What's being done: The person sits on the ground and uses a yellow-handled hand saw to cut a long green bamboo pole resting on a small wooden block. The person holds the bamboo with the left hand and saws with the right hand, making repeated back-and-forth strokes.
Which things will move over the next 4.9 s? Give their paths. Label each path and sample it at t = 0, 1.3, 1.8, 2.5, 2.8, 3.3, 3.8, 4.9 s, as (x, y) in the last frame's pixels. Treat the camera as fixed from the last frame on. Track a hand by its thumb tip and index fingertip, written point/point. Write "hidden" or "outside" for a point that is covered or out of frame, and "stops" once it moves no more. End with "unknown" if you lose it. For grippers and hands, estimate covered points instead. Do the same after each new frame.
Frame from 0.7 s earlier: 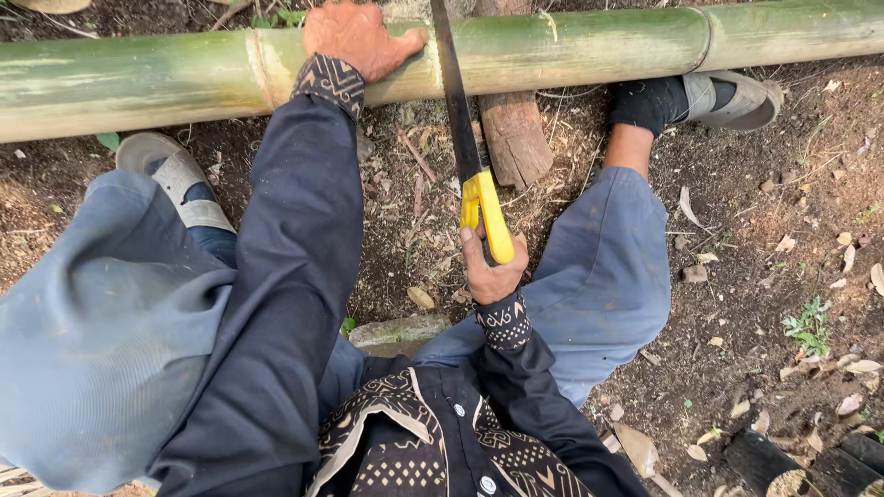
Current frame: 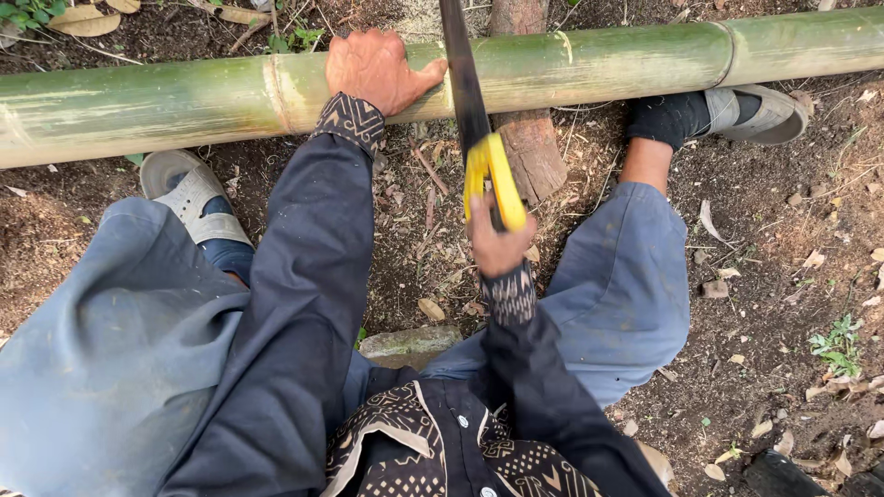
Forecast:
yellow-handled hand saw: (474, 124) (473, 144) (470, 116) (485, 141) (470, 59) (470, 41) (483, 42) (476, 58)
left hand: (444, 61)/(388, 56) (412, 42)/(397, 71) (411, 42)/(394, 67) (399, 32)/(387, 55) (402, 36)/(390, 57) (405, 43)/(394, 74) (410, 42)/(394, 69) (403, 40)/(381, 59)
right hand: (474, 197)/(479, 200) (472, 216)/(474, 213) (473, 187)/(476, 181) (491, 217)/(493, 221) (475, 132)/(477, 141) (474, 111)/(478, 117) (489, 109)/(495, 114) (491, 108)/(493, 112)

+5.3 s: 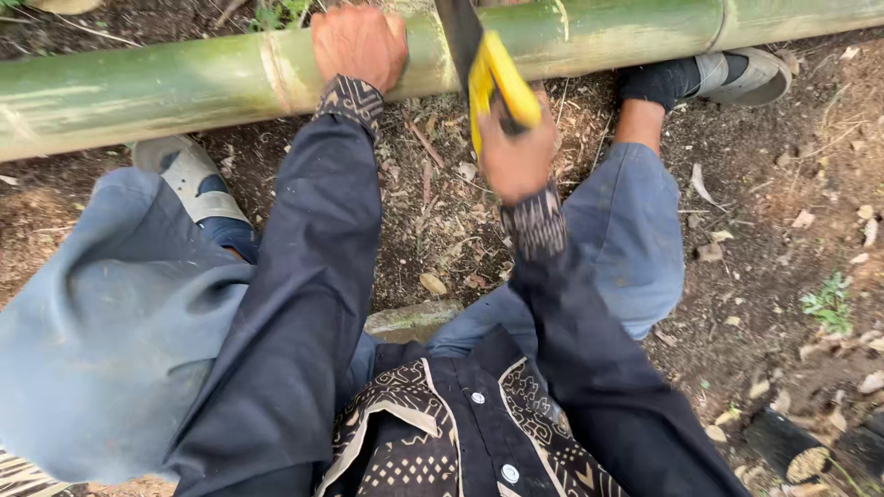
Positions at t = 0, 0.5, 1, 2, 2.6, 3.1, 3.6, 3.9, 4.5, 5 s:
yellow-handled hand saw: (470, 44) (474, 83) (483, 73) (459, 85) (461, 131) (461, 38) (451, 60) (457, 74) (465, 106) (452, 60)
long green bamboo pole: (450, 51) (448, 45) (445, 43) (441, 40) (442, 42) (443, 34) (444, 41) (449, 27) (446, 33) (442, 47)
left hand: (387, 11)/(368, 30) (384, 10)/(364, 31) (384, 7)/(368, 36) (379, 1)/(363, 28) outside/(357, 13) outside outside outside outside/(355, 26) outside/(356, 21)
right hand: (480, 118)/(485, 115) (486, 155)/(493, 155) (502, 133)/(505, 129) (462, 161)/(466, 156) (460, 197)/(467, 193) (467, 135)/(487, 110) (457, 137)/(462, 139) (454, 152)/(460, 154) (466, 193)/(471, 192) (452, 140)/(457, 147)

